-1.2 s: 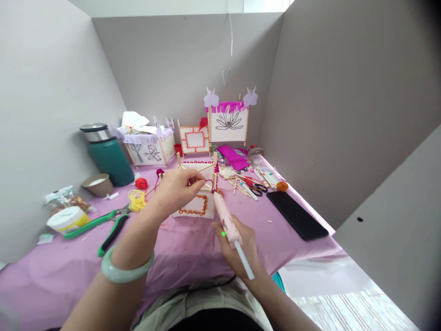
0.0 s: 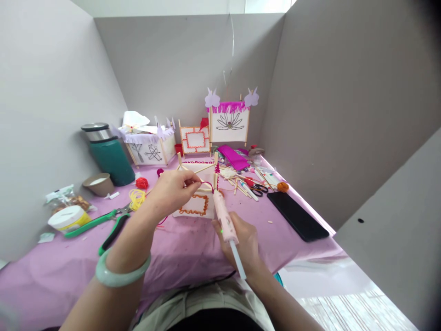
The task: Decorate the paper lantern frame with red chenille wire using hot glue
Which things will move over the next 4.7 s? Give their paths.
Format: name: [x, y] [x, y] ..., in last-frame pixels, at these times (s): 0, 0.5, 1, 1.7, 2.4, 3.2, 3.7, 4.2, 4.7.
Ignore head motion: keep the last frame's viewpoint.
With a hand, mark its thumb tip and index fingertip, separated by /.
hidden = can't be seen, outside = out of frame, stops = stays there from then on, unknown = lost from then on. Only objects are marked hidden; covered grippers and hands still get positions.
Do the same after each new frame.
pink hot glue gun: [225, 218] [240, 216] [236, 217] [234, 215] [228, 220] [221, 217] [223, 217] [223, 217] [224, 220]
left hand: [199, 184]/[201, 187] [199, 185]/[200, 189] [198, 186]/[200, 189] [198, 187]/[200, 190] [196, 188]/[200, 190] [201, 197]/[204, 203] [200, 197]/[203, 200] [199, 197]/[204, 199] [202, 201]/[209, 203]
right hand: [219, 226]/[224, 232] [224, 223]/[228, 231] [222, 225]/[225, 231] [219, 221]/[220, 226] [214, 227]/[219, 238] [208, 224]/[213, 232] [209, 223]/[216, 234] [210, 224]/[218, 235] [210, 228]/[218, 237]

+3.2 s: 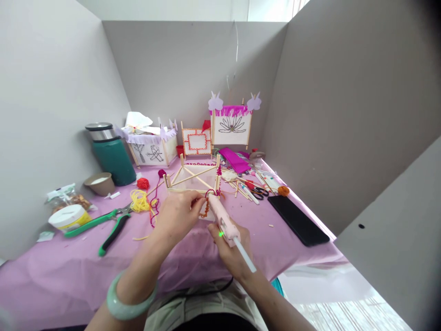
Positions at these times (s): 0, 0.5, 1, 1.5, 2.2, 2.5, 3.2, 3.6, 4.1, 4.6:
left hand: [204, 199]/[206, 205] [203, 198]/[206, 202] [202, 199]/[206, 201] [205, 202]/[212, 205] [209, 202]/[213, 208] [206, 204]/[210, 213] [208, 202]/[213, 206] [198, 209]/[199, 214] [203, 185]/[207, 186] [205, 181]/[209, 184]

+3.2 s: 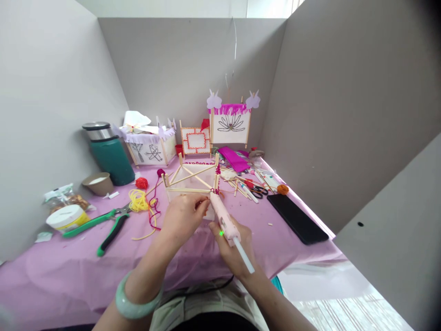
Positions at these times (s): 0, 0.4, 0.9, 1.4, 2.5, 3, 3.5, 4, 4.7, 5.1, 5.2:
pink hot glue gun: [224, 219] [224, 221] [225, 224] [224, 221] [220, 220] [221, 219] [222, 221] [220, 221] [213, 219] stops
dark red chenille strand: [212, 192] [206, 198] [207, 191] [209, 189] [209, 189] [210, 190] [202, 192] [203, 191] stops
left hand: [206, 201]/[212, 206] [196, 209]/[197, 213] [201, 184]/[205, 185] [204, 180]/[208, 183] [205, 182]/[206, 184] [206, 183]/[208, 186] [197, 198]/[193, 192] [200, 199]/[203, 198] stops
right hand: [212, 225]/[217, 232] [212, 225]/[218, 233] [214, 230]/[219, 237] [213, 228]/[218, 234] [214, 228]/[216, 232] [212, 226]/[215, 229] [211, 226]/[215, 230] [209, 227]/[213, 233] [203, 226]/[207, 229] stops

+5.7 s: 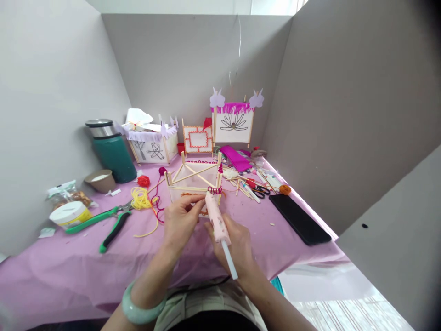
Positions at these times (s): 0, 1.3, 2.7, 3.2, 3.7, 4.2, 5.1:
dark red chenille strand: [210, 189] [211, 190] [195, 194] [198, 196] [199, 195] [206, 186] [206, 186]
left hand: [204, 200]/[206, 197] [208, 202]/[202, 201] [185, 193]/[190, 191] [186, 192]/[189, 190] [190, 187]/[192, 186] [203, 174]/[206, 174] [206, 173]/[209, 173]
right hand: [209, 225]/[214, 229] [211, 225]/[215, 229] [199, 223]/[207, 230] [204, 224]/[210, 229] [208, 227]/[212, 226] [210, 228]/[214, 233] [211, 232]/[215, 236]

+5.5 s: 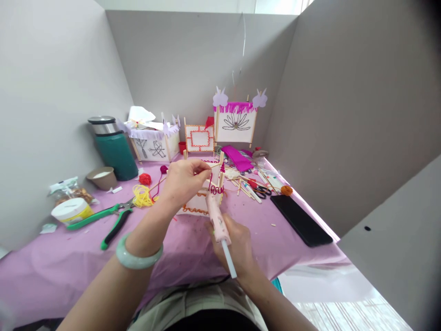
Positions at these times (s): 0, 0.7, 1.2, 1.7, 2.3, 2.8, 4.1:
left hand: [209, 172]/[211, 173] [208, 173]/[211, 174] [206, 173]/[209, 174] [207, 173]/[209, 174] [207, 173]/[209, 174] [208, 174]/[211, 175] [200, 193]/[203, 192]

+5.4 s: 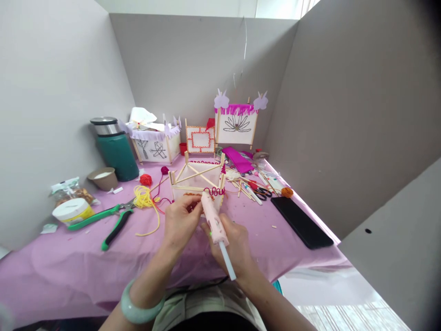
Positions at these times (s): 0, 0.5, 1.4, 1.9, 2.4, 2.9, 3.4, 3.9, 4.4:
left hand: [203, 202]/[207, 199] [204, 201]/[207, 199] [205, 202]/[208, 200] [204, 202]/[208, 199] [203, 199]/[204, 198] [197, 193]/[203, 193] [194, 189]/[200, 192] [200, 182]/[205, 186] [201, 184]/[206, 188]

